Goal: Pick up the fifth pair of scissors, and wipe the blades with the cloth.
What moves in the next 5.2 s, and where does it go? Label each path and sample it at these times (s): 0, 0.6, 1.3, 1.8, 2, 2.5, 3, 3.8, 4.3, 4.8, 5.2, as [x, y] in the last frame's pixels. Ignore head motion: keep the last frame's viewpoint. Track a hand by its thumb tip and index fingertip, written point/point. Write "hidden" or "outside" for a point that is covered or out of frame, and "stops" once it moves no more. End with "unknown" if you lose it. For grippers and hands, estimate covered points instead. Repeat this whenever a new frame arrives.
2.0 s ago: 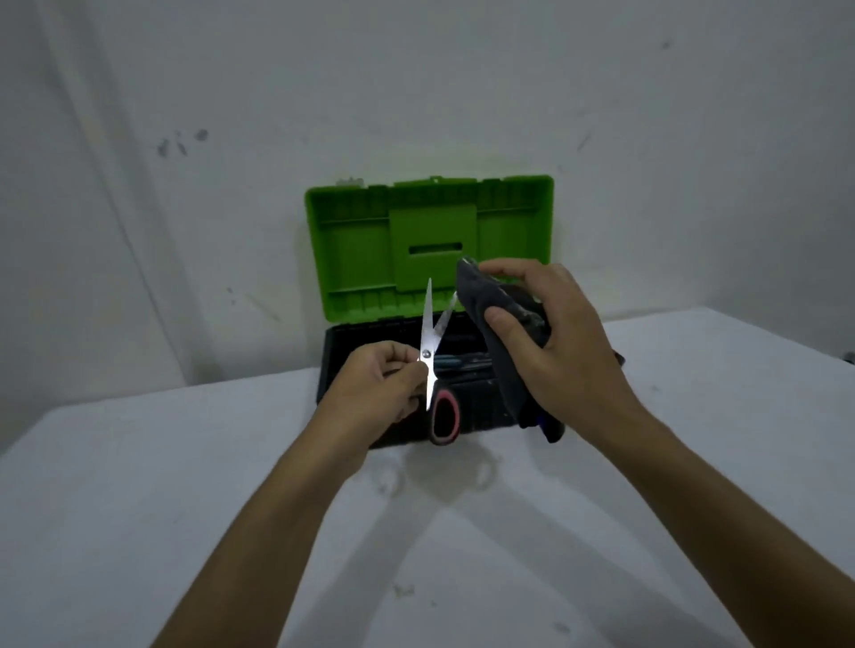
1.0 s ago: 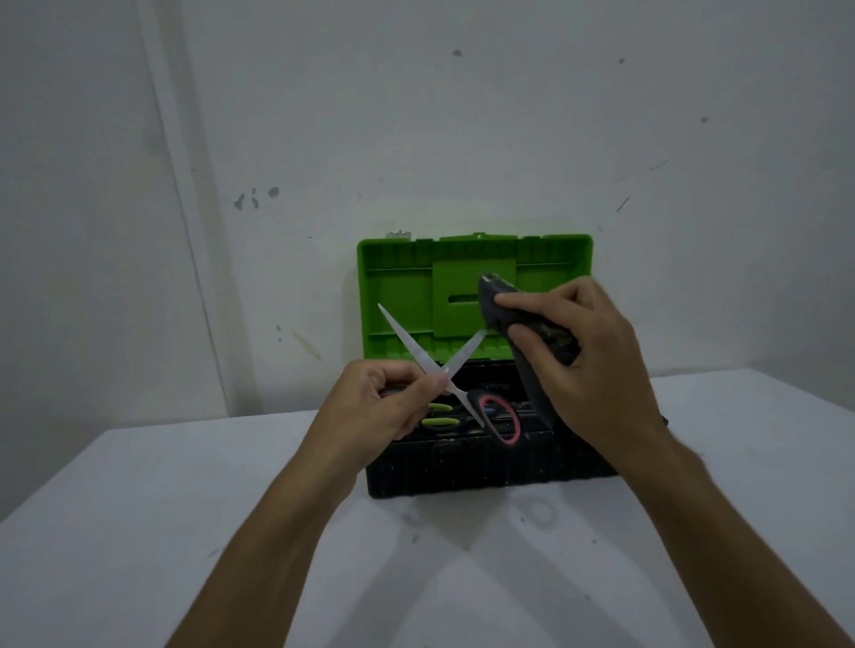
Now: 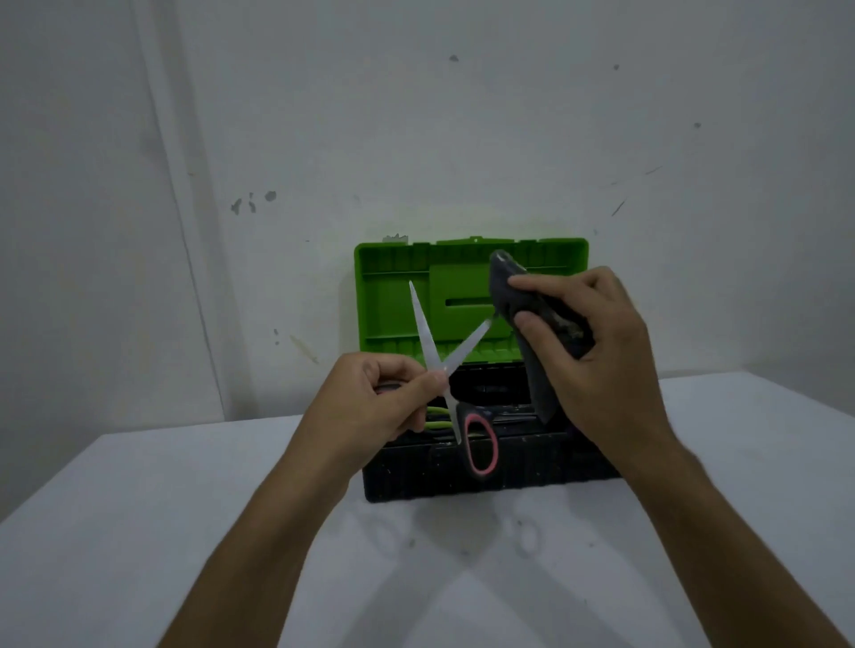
scissors with pink and black handles: [441, 374] [429, 401] [446, 415] [378, 386] [372, 382] [409, 373] [417, 385] [407, 371] [408, 382] [408, 394] [412, 390]
dark grey cloth: [538, 329] [494, 359] [496, 394] [539, 340] [523, 348] [507, 365] [482, 391] [514, 369] [483, 396] [461, 426] [469, 434]
left hand: [445, 371]/[447, 396] [445, 395]/[411, 373] [458, 422]/[410, 369] [390, 385]/[365, 388] [361, 382]/[358, 389] [401, 381]/[397, 377] [418, 399]/[412, 379] [395, 377]/[404, 359] [385, 383]/[405, 368] [381, 389]/[401, 381] [383, 392]/[403, 372]
right hand: [522, 317]/[517, 278] [474, 360]/[466, 313] [463, 386]/[450, 357] [518, 325]/[517, 294] [505, 334]/[500, 305] [487, 350]/[476, 313] [464, 381]/[449, 350] [500, 350]/[491, 323] [464, 386]/[447, 342] [441, 415]/[412, 391] [442, 412]/[409, 389]

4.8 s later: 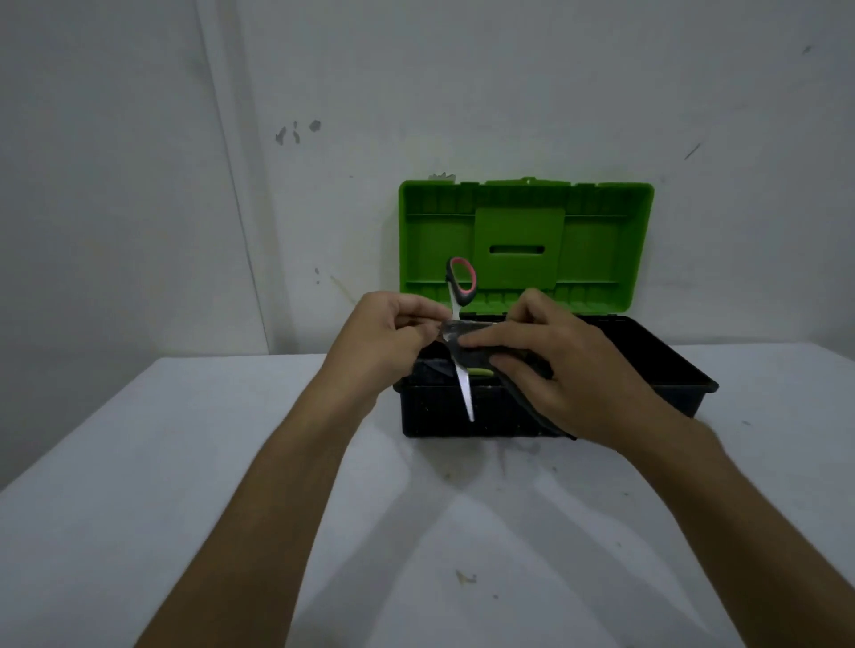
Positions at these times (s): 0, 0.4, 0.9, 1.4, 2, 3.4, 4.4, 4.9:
scissors with pink and black handles: [454, 331] [458, 328] [452, 331] [453, 305] [441, 305] [417, 278] [457, 346] [489, 276]
dark grey cloth: [510, 365] [517, 373] [516, 365] [501, 360] [502, 425] [541, 432] [478, 512] [478, 512]
left hand: [427, 326]/[448, 318] [430, 328]/[451, 309] [434, 324]/[436, 297] [432, 305]/[441, 285] [416, 309]/[405, 297] [392, 282]/[391, 291] [420, 339]/[425, 340] [430, 276]/[442, 290]
right hand: [490, 353]/[460, 328] [491, 350]/[458, 325] [497, 343]/[469, 311] [482, 360]/[464, 306] [471, 420]/[433, 391] [494, 426]/[461, 407] [513, 325]/[551, 247] [528, 314]/[525, 341]

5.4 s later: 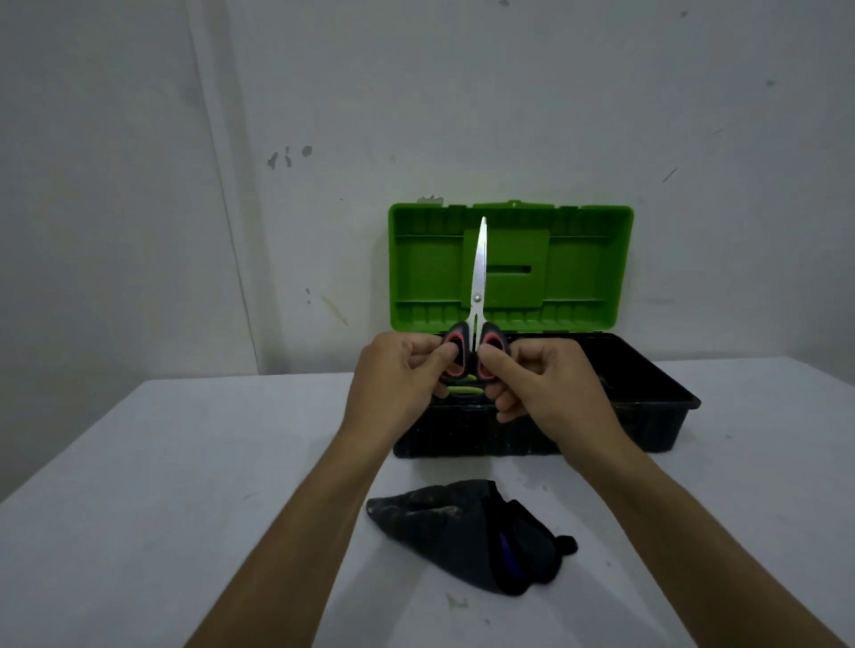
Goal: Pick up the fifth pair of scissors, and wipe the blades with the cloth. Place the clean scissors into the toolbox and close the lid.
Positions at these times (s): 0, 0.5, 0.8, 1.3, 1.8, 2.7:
scissors with pink and black handles: [477, 302] [479, 318] [478, 371] [486, 373] [490, 385] [490, 385]
green toolbox lid: [508, 269] [508, 269] [508, 269] [508, 269] [501, 263] [531, 293]
left hand: [456, 339]/[469, 346] [453, 318]/[451, 331] [443, 321]/[443, 340] [457, 295]/[455, 305] [486, 241]/[479, 214] [508, 287]/[501, 281]
right hand: [482, 350]/[484, 379] [511, 319]/[516, 338] [504, 355]/[527, 373] [504, 345]/[522, 348] [498, 254]/[511, 257] [553, 276]/[547, 276]

